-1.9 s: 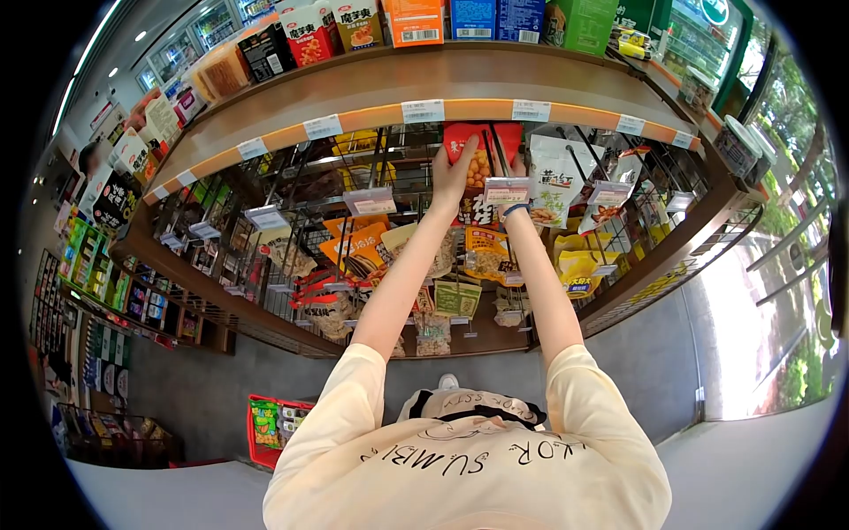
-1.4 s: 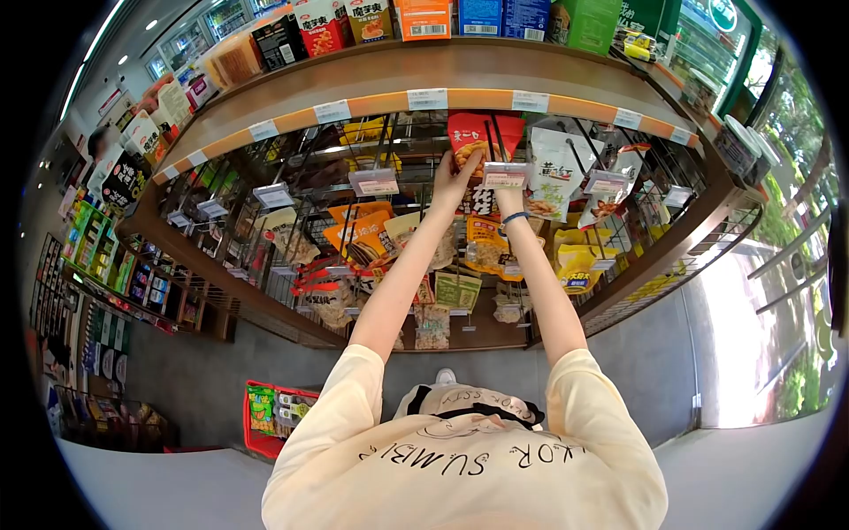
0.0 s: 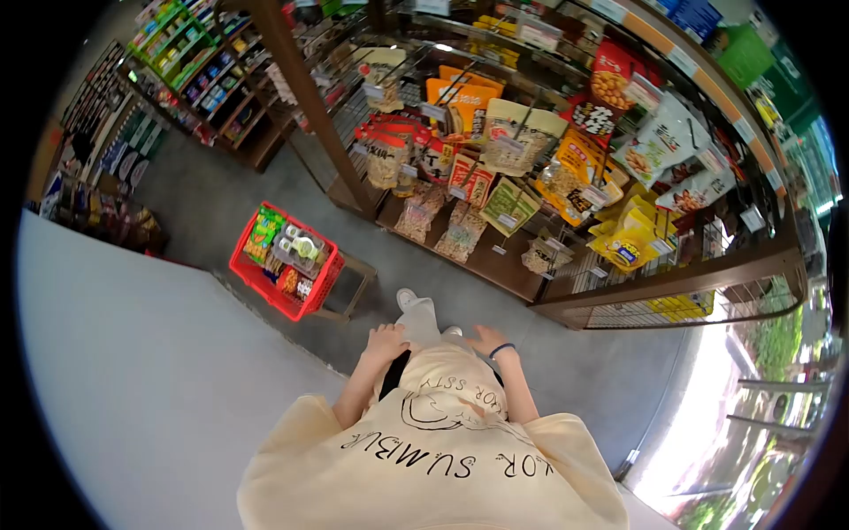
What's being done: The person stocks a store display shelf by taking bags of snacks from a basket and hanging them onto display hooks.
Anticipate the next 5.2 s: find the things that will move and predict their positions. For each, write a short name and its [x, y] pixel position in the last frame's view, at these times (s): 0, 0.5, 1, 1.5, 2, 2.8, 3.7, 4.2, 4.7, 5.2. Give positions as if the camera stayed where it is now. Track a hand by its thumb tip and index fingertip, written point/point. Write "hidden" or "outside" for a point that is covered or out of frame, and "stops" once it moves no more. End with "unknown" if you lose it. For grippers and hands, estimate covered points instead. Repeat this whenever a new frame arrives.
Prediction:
red peanut snack bag: [293, 282] [293, 282] [293, 282] [293, 282] [293, 282] [293, 282] [256, 278] [239, 288] [233, 289] [285, 292]
left hand: [410, 344]/[403, 328] [367, 341]/[362, 327] [300, 359]/[296, 351] [298, 313]/[300, 311] [288, 285]/[291, 292] [286, 288]/[292, 291] [250, 288]/[249, 289] [234, 303]/[227, 296] [224, 301]/[219, 289] [264, 286]/[267, 275]
right hand: [468, 340]/[473, 328] [478, 363]/[479, 365] [392, 314]/[396, 313] [312, 298]/[317, 296] [297, 286]/[304, 281] [287, 275]/[299, 270] [258, 269]/[261, 268] [247, 278]/[249, 273] [241, 281]/[247, 261] [305, 285]/[318, 266]

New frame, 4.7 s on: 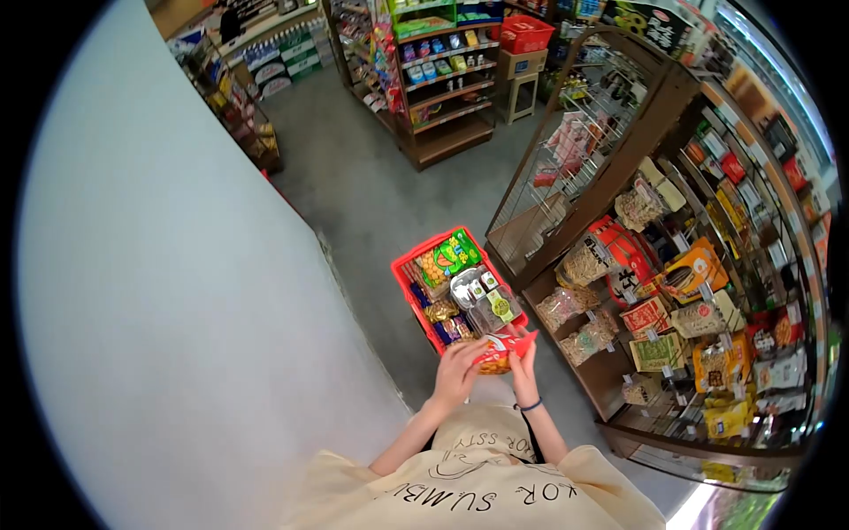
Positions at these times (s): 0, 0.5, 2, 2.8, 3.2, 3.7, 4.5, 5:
red peanut snack bag: [499, 355] [604, 406] [763, 393] [773, 373] [775, 368] [780, 366] [779, 362] [779, 358]
left hand: [481, 362]/[484, 348] [592, 394]/[600, 385] [775, 382]/[772, 379] [787, 363]/[787, 354] [788, 355]/[790, 348] [792, 351]/[794, 348] [797, 347]/[794, 345] [797, 344]/[795, 330]
right hand: [512, 350]/[520, 329] [619, 404]/[628, 390] [772, 393]/[772, 394] [782, 373]/[781, 377] [787, 368]/[785, 371] [790, 368]/[788, 370] [789, 363]/[789, 364] [790, 352]/[788, 352]

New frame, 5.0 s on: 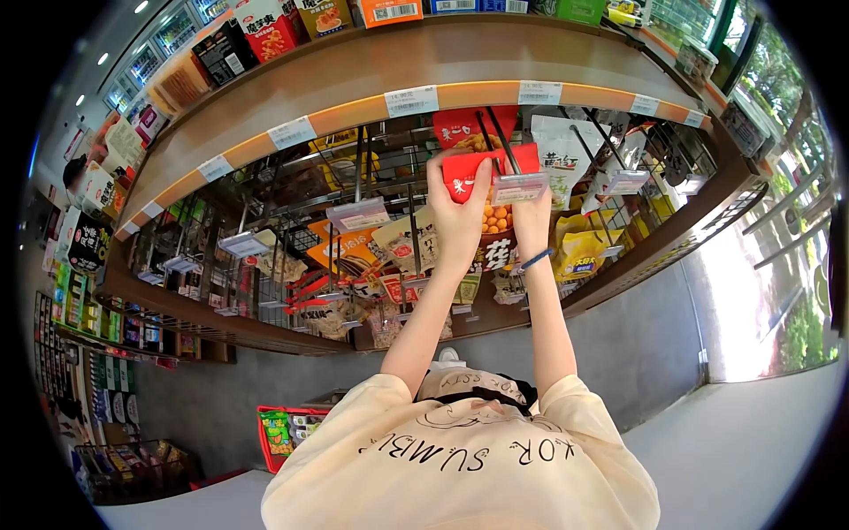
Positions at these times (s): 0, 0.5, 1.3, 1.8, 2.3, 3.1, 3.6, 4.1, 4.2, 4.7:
red peanut snack bag: [494, 209] [484, 175] [474, 168] [474, 169] [474, 179] stops
left hand: [486, 163]/[459, 154] [476, 140]/[464, 136] [463, 176]/[454, 176] [465, 218]/[444, 201] [470, 361]/[464, 340] [410, 494]/[397, 488] [368, 526]/[359, 521] outside/[349, 528] [347, 525]/[341, 522] [315, 499]/[308, 493]
right hand: [509, 166]/[511, 164] [502, 143]/[503, 143] [488, 175]/[487, 170] [489, 205]/[497, 189] [466, 323]/[470, 302] [445, 425]/[445, 417] [427, 455]/[433, 448] [392, 444]/[394, 438] [379, 444]/[383, 439] [353, 442]/[356, 440]

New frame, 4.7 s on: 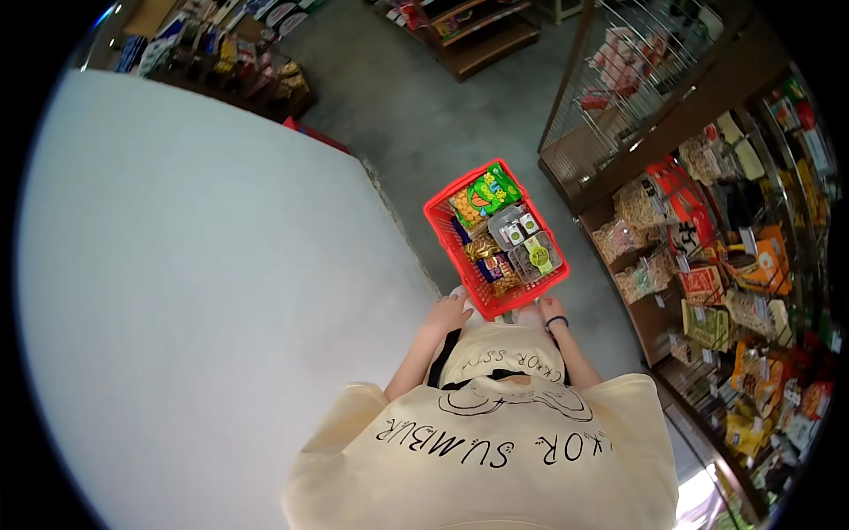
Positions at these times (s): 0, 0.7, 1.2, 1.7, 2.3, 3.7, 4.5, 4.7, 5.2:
green snack bag with cartoon tongue: [484, 197] [487, 198] [482, 200] [468, 204] [430, 233] [652, 464] [760, 396] [767, 393] [786, 393]
left hand: [470, 312]/[465, 294] [484, 178]/[486, 167] [496, 173]/[500, 163] [470, 180]/[465, 181] [420, 207]/[415, 208] [667, 472]/[689, 457] [780, 401]/[791, 384] [785, 394]/[794, 382] [801, 400]/[817, 365]
right hand: [540, 297]/[541, 297] [507, 198]/[509, 203] [503, 196]/[519, 202] [490, 199]/[495, 204] [454, 230]/[457, 239] [661, 481]/[665, 472] [773, 409]/[774, 402] [779, 401]/[779, 397] [798, 402]/[799, 395]

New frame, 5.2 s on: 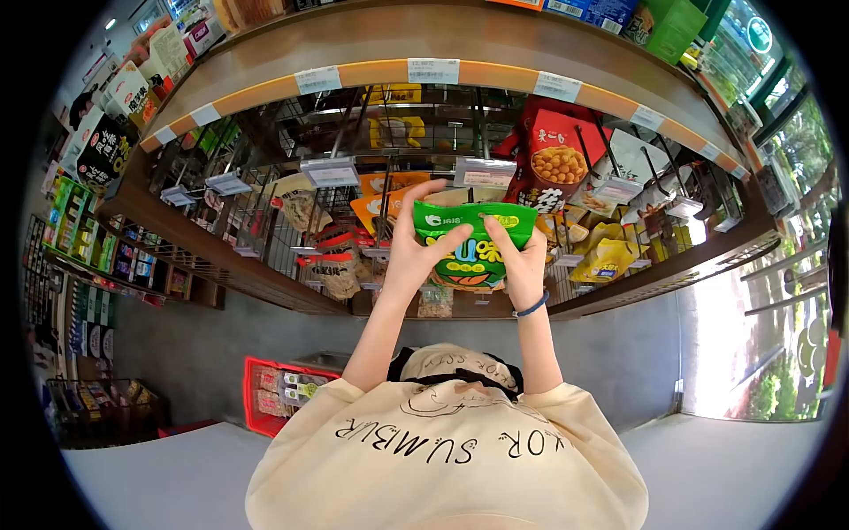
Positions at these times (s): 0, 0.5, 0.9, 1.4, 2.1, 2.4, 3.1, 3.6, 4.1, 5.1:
green snack bag with cartoon tongue: [471, 246] [470, 224] [470, 215] [467, 205] [464, 201] [461, 201] [463, 171] [462, 147] [456, 138] [460, 137]
left hand: [468, 227]/[438, 182] [460, 189]/[458, 188] [469, 178]/[469, 150] [459, 163]/[460, 154] [468, 157]/[468, 153] [466, 158]/[463, 157] [465, 131]/[461, 125] [463, 109]/[462, 105] [459, 94]/[458, 91] [433, 152]/[429, 148]
right hand: [490, 223]/[485, 218] [485, 202]/[484, 193] [491, 192]/[488, 184] [492, 178]/[488, 172] [499, 174]/[491, 166] [499, 170]/[488, 160] [490, 129]/[487, 122] [484, 108]/[481, 106] [483, 99]/[479, 97] [482, 164]/[487, 156]

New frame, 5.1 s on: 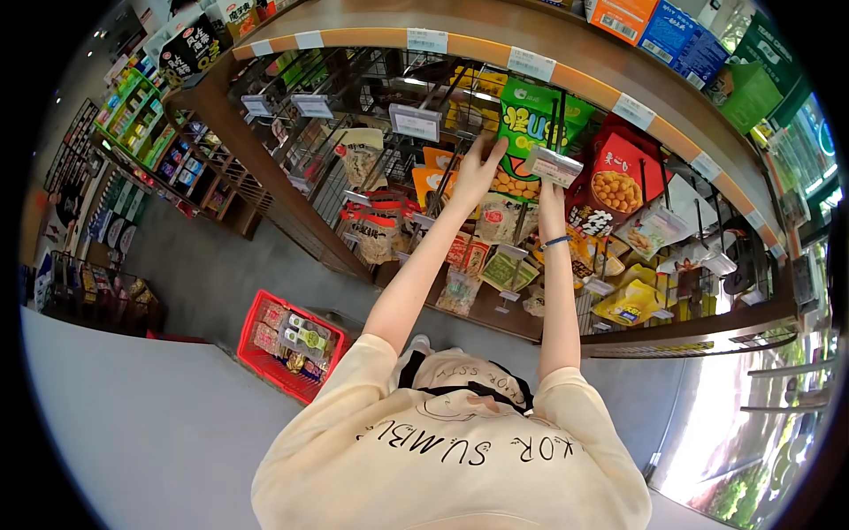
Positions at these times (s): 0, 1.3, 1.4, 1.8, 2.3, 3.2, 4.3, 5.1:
clear nut bag with red label: [265, 338] [265, 338] [265, 338] [265, 338] [265, 338] [265, 338] [260, 343] [272, 374]
left hand: [506, 142]/[503, 139] [400, 391]/[391, 382] [386, 398]/[375, 389] [347, 415]/[339, 407] [320, 426]/[315, 420] [268, 355]/[269, 356] [259, 344]/[263, 359] [271, 379]/[267, 387]
right hand: [547, 170]/[553, 166] [411, 368]/[407, 366] [406, 368]/[402, 367] [396, 378]/[397, 379] [347, 390]/[350, 390] [262, 340]/[263, 335] [256, 343]/[266, 325] [264, 349]/[269, 354]

